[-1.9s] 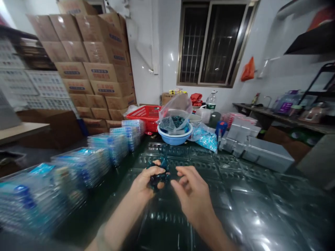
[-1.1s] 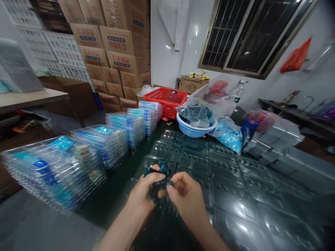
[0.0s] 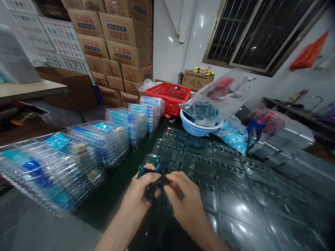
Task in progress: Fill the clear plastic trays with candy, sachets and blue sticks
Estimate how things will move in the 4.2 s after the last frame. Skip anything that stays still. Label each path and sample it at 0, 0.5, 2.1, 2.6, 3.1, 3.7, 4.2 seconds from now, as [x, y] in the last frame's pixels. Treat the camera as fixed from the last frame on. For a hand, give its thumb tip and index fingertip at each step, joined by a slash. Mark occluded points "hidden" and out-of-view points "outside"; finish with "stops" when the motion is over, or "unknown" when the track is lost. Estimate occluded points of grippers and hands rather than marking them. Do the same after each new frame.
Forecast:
handful of dark teal candies: [153, 179] [152, 180] hidden hidden [133, 179] [136, 175] [141, 180]
right hand: [170, 186]/[164, 182] [166, 178]/[162, 176] [166, 129]/[168, 130] [167, 128]/[169, 128] [165, 130]/[166, 130] [148, 157]/[146, 153] [156, 172]/[148, 166]

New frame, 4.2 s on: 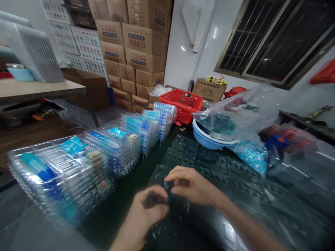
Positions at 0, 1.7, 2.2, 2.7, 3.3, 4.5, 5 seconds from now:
handful of dark teal candies: [156, 199] hidden hidden [151, 192] [149, 191] stops
small dark teal candy: [167, 185] [184, 136] [182, 138] [182, 141] hidden hidden hidden
small dark teal candy: hidden hidden hidden hidden [176, 154] [181, 138] [182, 139]
right hand: [173, 192]/[165, 183] [184, 135]/[185, 136] [183, 137]/[184, 139] [181, 141]/[184, 142] [180, 155]/[179, 152] [182, 139]/[182, 137] [182, 137]/[185, 138]

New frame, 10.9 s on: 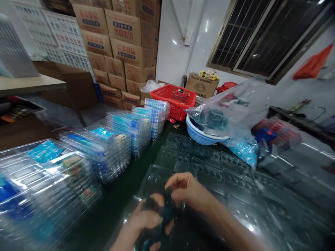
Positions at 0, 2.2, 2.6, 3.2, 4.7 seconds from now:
handful of dark teal candies: [155, 218] hidden hidden [152, 213] [157, 209]
small dark teal candy: [168, 193] [179, 137] hidden hidden hidden
right hand: [171, 197]/[167, 189] [178, 138]/[179, 138] [178, 140]/[179, 136] [170, 204]/[162, 200] [174, 217]/[174, 207]

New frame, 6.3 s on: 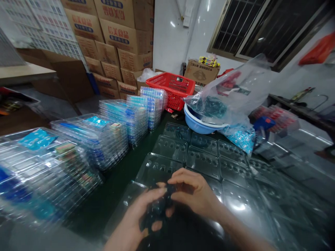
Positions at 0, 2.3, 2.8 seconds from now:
right hand: [173, 196]/[169, 186] [181, 128]/[181, 130] outside/[323, 118]

